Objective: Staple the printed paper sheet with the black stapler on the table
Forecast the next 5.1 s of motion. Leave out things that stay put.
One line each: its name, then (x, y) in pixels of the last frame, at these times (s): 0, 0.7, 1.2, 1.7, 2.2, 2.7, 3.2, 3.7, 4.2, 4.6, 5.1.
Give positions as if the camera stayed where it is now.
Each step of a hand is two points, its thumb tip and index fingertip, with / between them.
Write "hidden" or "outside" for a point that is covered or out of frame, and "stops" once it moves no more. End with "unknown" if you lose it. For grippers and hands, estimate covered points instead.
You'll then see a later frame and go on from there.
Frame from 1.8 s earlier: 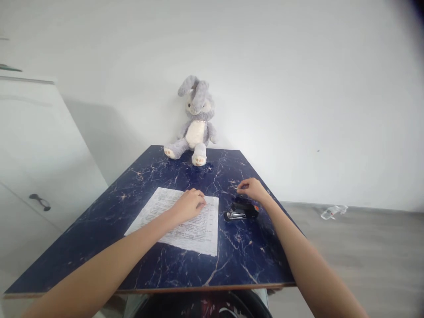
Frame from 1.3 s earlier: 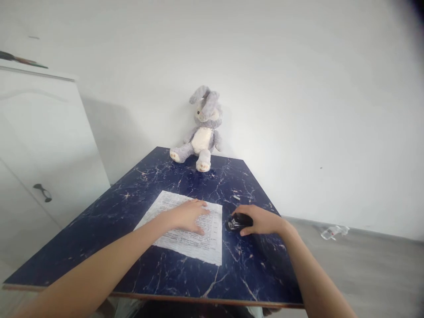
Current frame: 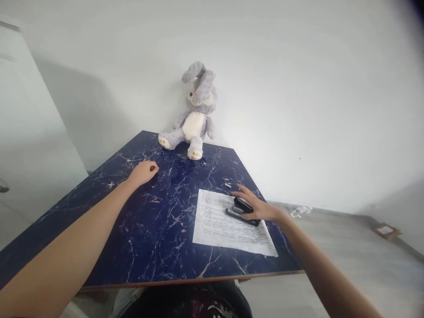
black stapler: (242, 211) (193, 198) (138, 181) (127, 189) (125, 196) (210, 183) (205, 198) (219, 186) (233, 190) (230, 197) (228, 198)
printed paper sheet: (231, 223) (229, 221) (190, 202) (187, 197) (186, 196) (183, 199) (157, 208) (177, 214) (186, 212) (185, 217) (185, 217)
left hand: (157, 169)/(157, 171) (143, 160)/(145, 163) (114, 153)/(114, 154) (104, 151)/(103, 154) (110, 151)/(110, 154) (194, 196)/(195, 185) (154, 208)/(167, 194) (186, 212)/(193, 199) (198, 195)/(203, 192) (203, 202)/(212, 200) (211, 221)/(222, 211)
right hand: (241, 215)/(232, 194) (189, 186)/(189, 179) (143, 174)/(144, 169) (134, 180)/(132, 174) (115, 213)/(133, 192) (209, 191)/(212, 174) (204, 208)/(205, 189) (214, 193)/(220, 176) (231, 197)/(227, 184) (229, 203)/(226, 196) (225, 205)/(224, 199)

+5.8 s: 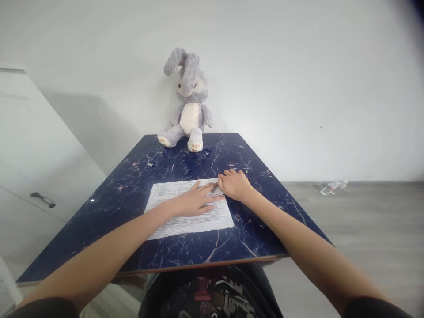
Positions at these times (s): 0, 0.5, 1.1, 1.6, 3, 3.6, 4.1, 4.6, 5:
black stapler: (224, 185) (232, 184) (210, 178) (207, 184) (205, 183) (198, 181) (211, 173) (207, 188) (211, 187)
left hand: (213, 208)/(225, 199) (214, 209)/(224, 197) (190, 173)/(196, 171) (190, 168)/(195, 172) (180, 164)/(188, 168) (191, 171)/(193, 174) (183, 164)/(187, 164) (200, 182)/(206, 167) (207, 188)/(208, 183)
right hand: (219, 179)/(221, 182) (239, 190)/(232, 185) (213, 182)/(212, 180) (224, 186)/(210, 177) (212, 188)/(206, 183) (211, 185)/(195, 183) (216, 179)/(213, 173) (210, 181)/(204, 175) (206, 186)/(202, 188)

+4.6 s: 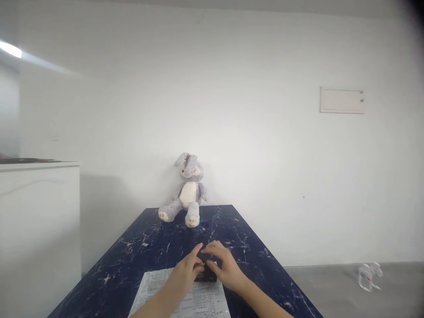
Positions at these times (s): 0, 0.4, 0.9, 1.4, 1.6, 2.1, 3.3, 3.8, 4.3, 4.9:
black stapler: (207, 271) (211, 270) (204, 269) (204, 269) (204, 269) (204, 264) (208, 264) (206, 270) (234, 272) (242, 276)
printed paper sheet: (182, 296) (182, 296) (182, 296) (182, 296) (182, 296) (182, 296) (182, 296) (182, 296) (222, 303) (226, 305)
left hand: (200, 263)/(205, 244) (207, 272)/(207, 264) (153, 241)/(153, 234) (160, 246)/(161, 247) (180, 239)/(180, 237) (193, 250)/(192, 249) (186, 270)/(189, 266) (197, 277)/(198, 267) (193, 259)/(193, 261) (186, 249)/(188, 251)
right hand: (210, 261)/(203, 254) (206, 268)/(202, 270) (237, 246)/(235, 248) (235, 244)/(232, 240) (218, 250)/(216, 246) (212, 266)/(207, 255) (215, 265)/(209, 255) (208, 269)/(204, 260) (238, 277)/(231, 270) (238, 266)/(227, 250)

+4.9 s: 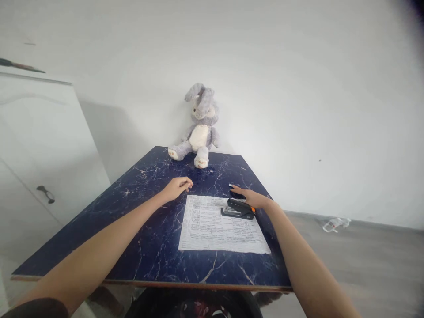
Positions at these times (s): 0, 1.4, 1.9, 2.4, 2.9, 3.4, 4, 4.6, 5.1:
black stapler: (238, 209) (165, 195) (192, 200) (223, 202) (222, 204) (236, 187) (239, 196) (231, 197) (236, 195)
printed paper sheet: (221, 224) (152, 207) (175, 212) (207, 214) (207, 214) (203, 212) (198, 210) (199, 214) (199, 214)
left hand: (192, 184)/(193, 186) (128, 166)/(123, 172) (164, 168)/(161, 172) (200, 201)/(207, 197) (202, 199)/(208, 197) (202, 193)/(204, 193) (197, 191)/(198, 189) (221, 217)/(228, 210) (219, 214)/(219, 207)
right hand: (237, 203)/(228, 190) (171, 191)/(164, 186) (197, 201)/(187, 198) (227, 192)/(221, 192) (226, 202)/(217, 198) (238, 187)/(234, 180) (241, 198)/(234, 192) (226, 191)/(225, 193) (220, 197)/(223, 195)

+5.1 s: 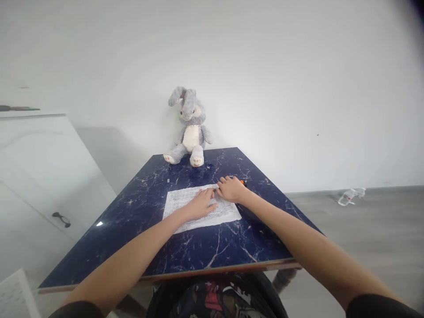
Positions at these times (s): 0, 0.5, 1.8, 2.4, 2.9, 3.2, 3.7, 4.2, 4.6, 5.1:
black stapler: (233, 185) (235, 184) (217, 194) (210, 185) (213, 180) (213, 192) (210, 196) (214, 193) stops
left hand: (217, 205)/(217, 199) (213, 200)/(214, 196) (195, 179)/(203, 186) (197, 180)/(200, 183) (198, 182)/(198, 184) (194, 179)/(198, 176) (202, 189)/(204, 189) (167, 174)/(171, 171) (163, 184)/(166, 179) (172, 182)/(174, 182)
right hand: (217, 189)/(221, 188) (232, 186)/(233, 182) (228, 193)/(219, 187) (219, 185)/(209, 183) (220, 182)/(211, 178) (212, 195)/(215, 194) (210, 190)/(200, 190) (231, 176)/(229, 178) (241, 176)/(237, 178) (235, 176)/(230, 177)

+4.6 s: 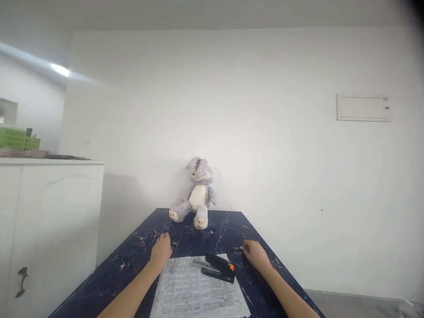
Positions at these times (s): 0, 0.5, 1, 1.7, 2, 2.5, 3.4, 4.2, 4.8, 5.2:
black stapler: (219, 268) (219, 268) (216, 266) (217, 265) (217, 266) (218, 264) (220, 267) (221, 272) (256, 271) (232, 272)
printed paper sheet: (199, 287) (199, 287) (199, 287) (199, 287) (199, 287) (199, 287) (199, 287) (199, 287) (237, 283) (205, 286)
small strip of staples: (175, 243) (177, 243) (200, 249) (203, 254) hidden hidden hidden hidden hidden hidden
left hand: (166, 245)/(169, 238) (175, 244)/(177, 244) (201, 247)/(202, 247) (199, 257)/(204, 257) (199, 253)/(203, 253) (204, 259)/(206, 256) (200, 270)/(204, 264) (199, 243)/(204, 253) (198, 241)/(204, 254) (146, 225)/(151, 230)
right hand: (249, 249)/(245, 251) (243, 247)/(237, 248) (219, 275)/(212, 256) (220, 274)/(214, 260) (221, 275)/(215, 261) (221, 274)/(215, 260) (222, 273)/(217, 261) (221, 281)/(221, 270) (249, 260)/(240, 245) (215, 259)/(209, 250)

